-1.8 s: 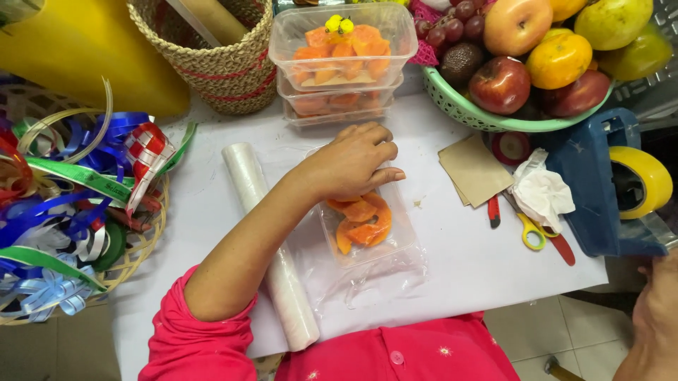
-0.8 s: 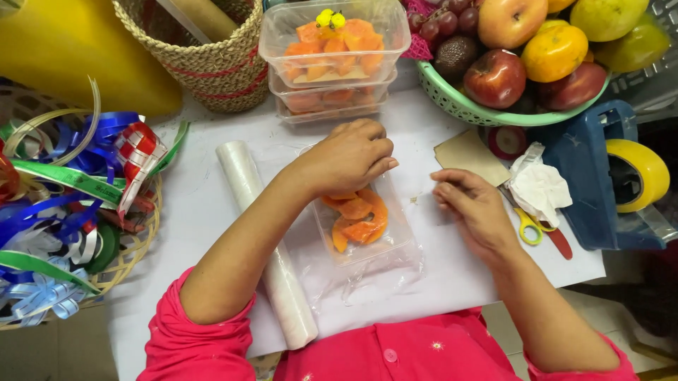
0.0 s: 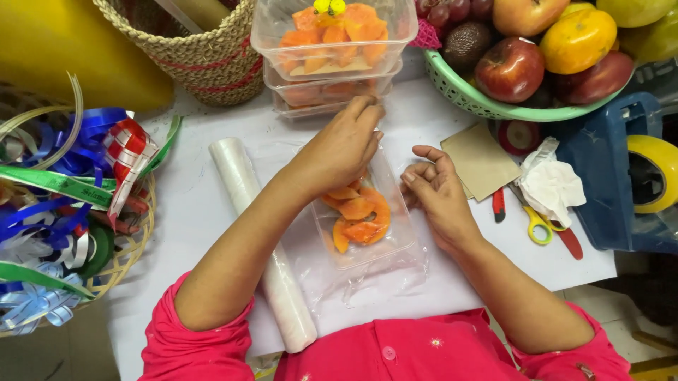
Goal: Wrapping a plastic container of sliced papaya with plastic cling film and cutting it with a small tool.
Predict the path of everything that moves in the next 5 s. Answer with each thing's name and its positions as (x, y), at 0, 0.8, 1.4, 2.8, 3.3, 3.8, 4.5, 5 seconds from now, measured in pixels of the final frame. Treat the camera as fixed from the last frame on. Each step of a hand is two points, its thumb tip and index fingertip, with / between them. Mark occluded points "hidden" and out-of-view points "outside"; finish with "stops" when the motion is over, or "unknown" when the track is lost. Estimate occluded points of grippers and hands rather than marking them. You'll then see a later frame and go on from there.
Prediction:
left hand: (379, 134)/(382, 117) (369, 128)/(365, 127) (377, 130)/(371, 128) (374, 134)/(368, 133) (374, 135)/(367, 133) (373, 136)/(365, 134) (379, 127)/(369, 118) (277, 158)/(265, 123)
right hand: (409, 176)/(417, 151) (422, 168)/(428, 143) (415, 175)/(418, 151) (388, 191)/(395, 157) (390, 191)/(396, 157) (388, 193)/(394, 165) (392, 178)/(385, 175) (377, 176)/(375, 154)

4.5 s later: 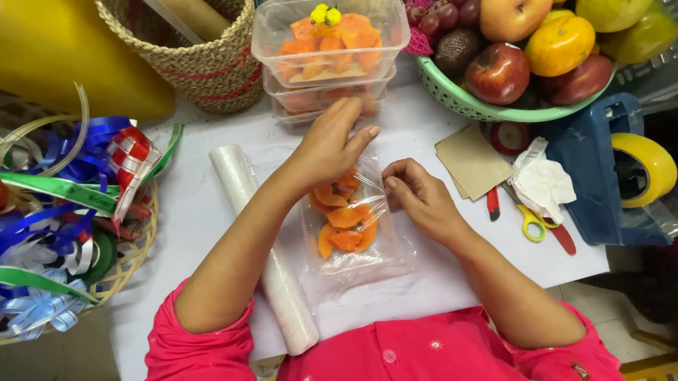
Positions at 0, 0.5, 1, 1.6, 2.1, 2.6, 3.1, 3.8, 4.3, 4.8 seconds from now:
clear plastic container of sliced papaya: (344, 210) (344, 205) (346, 202) (347, 202) (353, 200) (362, 195) stops
roll of cling film: (266, 251) (266, 251) (271, 237) (252, 237) (271, 227) (276, 229) (267, 234) (254, 234) stops
left hand: (377, 129)/(366, 121) (280, 160)/(267, 127) (268, 202)/(217, 169) (250, 202)/(252, 185) (309, 217)/(310, 206) (299, 208)/(302, 189) (268, 218)/(244, 172) (249, 218)/(217, 172) (258, 212)/(233, 168) (254, 207)/(228, 166)
right hand: (389, 179)/(383, 176) (376, 177)/(373, 157) (378, 165)/(373, 138) (402, 145)/(394, 125) (413, 174)/(388, 140) (440, 155)/(412, 121) (432, 154)/(414, 122) (396, 167)/(407, 125) stops

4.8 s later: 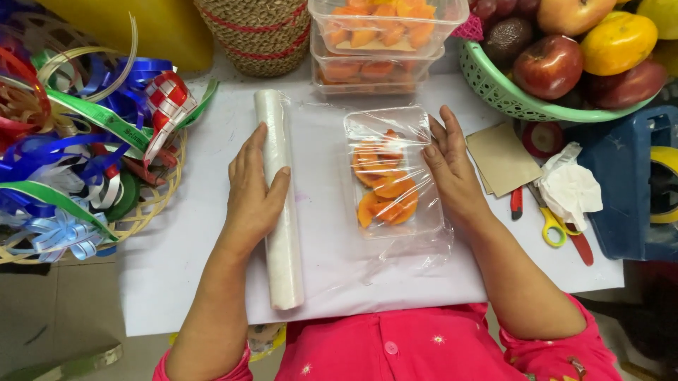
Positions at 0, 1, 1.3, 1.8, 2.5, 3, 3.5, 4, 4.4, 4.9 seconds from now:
red utility cutter: (516, 201) (516, 201) (516, 201) (516, 197) (577, 207) (480, 167) (366, 147) (319, 158) (320, 162) (317, 164)
left hand: (283, 168)/(263, 124) (286, 168)/(295, 135) (296, 175)/(293, 132) (296, 175)/(282, 134) (290, 177)/(276, 134) (290, 174)/(296, 143) (308, 184)/(289, 144) (326, 207)/(307, 153) (327, 207)/(312, 156) (326, 207)/(312, 158)
right hand: (430, 147)/(446, 109) (430, 147)/(444, 110) (447, 145)/(454, 110) (510, 203)/(531, 199) (601, 236)/(599, 208) (527, 188)/(512, 163) (398, 149)/(395, 134) (365, 158)/(361, 169) (369, 162)/(367, 178) (362, 172)/(363, 193)

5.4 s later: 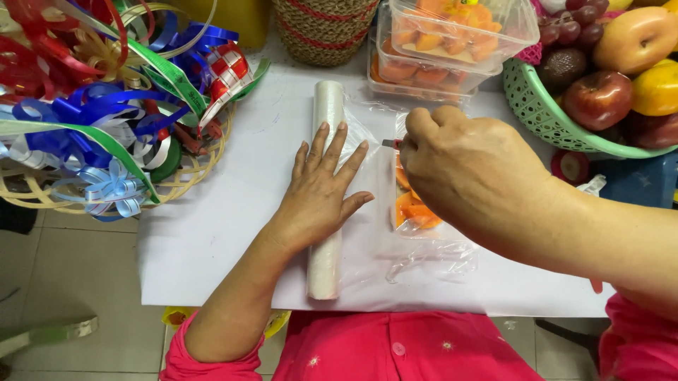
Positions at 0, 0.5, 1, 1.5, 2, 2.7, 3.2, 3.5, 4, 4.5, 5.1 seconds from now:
red utility cutter: (397, 144) (393, 146) (399, 144) (405, 143) (397, 145) (386, 151) (383, 149) (382, 148) (379, 147) (428, 107) (407, 116)
left hand: (371, 196)/(366, 144) (370, 196)/(365, 144) (372, 196)/(367, 145) (389, 204)/(379, 161) (452, 227)/(435, 169) (455, 223)/(441, 169) (454, 220)/(438, 177) (456, 226)/(441, 173) (456, 245)/(440, 195) (454, 245)/(446, 180) (451, 246)/(446, 181)
right hand: (443, 152)/(437, 168) (406, 148)/(430, 176) (418, 171)/(414, 194) (451, 152)/(446, 170) (445, 152)/(440, 168) (420, 170)/(417, 182) (416, 169)/(409, 180) (419, 167)/(415, 188) (426, 157)/(416, 161) (476, 93)/(474, 100) (419, 100)/(429, 102)

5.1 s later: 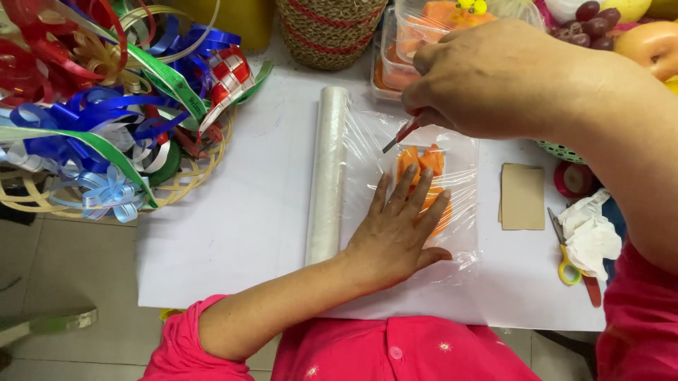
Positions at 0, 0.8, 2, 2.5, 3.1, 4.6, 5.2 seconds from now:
red utility cutter: (408, 129) (403, 122) (392, 130) (388, 132) (395, 85) hidden hidden
right hand: (420, 114)/(431, 116) (411, 99)/(431, 103) (414, 94)/(416, 112) (407, 99)/(407, 114) (401, 52)/(409, 64) (388, 21)/(404, 33) (398, 11)/(407, 30)

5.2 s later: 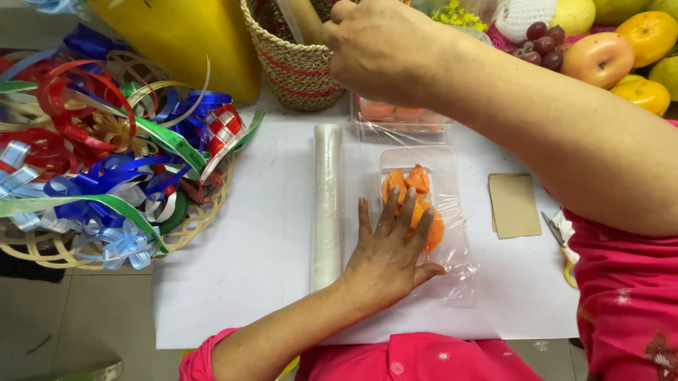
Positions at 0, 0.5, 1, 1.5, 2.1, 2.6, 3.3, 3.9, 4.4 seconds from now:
clear plastic container of sliced papaya: (416, 204) (416, 204) (416, 204) (416, 204) (424, 202) (419, 194) (405, 184) (409, 177) (412, 177)
roll of cling film: (327, 225) (327, 225) (327, 225) (327, 225) (331, 223) (339, 233) (370, 257) (386, 262) (393, 266)
red utility cutter: hidden hidden (353, 70) (475, 127) (461, 179) (444, 162) (398, 146) (440, 147) (498, 203)
left hand: (444, 272)/(431, 209) (441, 272)/(432, 208) (443, 272)/(438, 204) (442, 263)/(436, 196) (346, 202)/(346, 170) (347, 219)/(336, 183) (385, 275)/(342, 229) (378, 275)/(369, 239) (369, 245)/(382, 184)

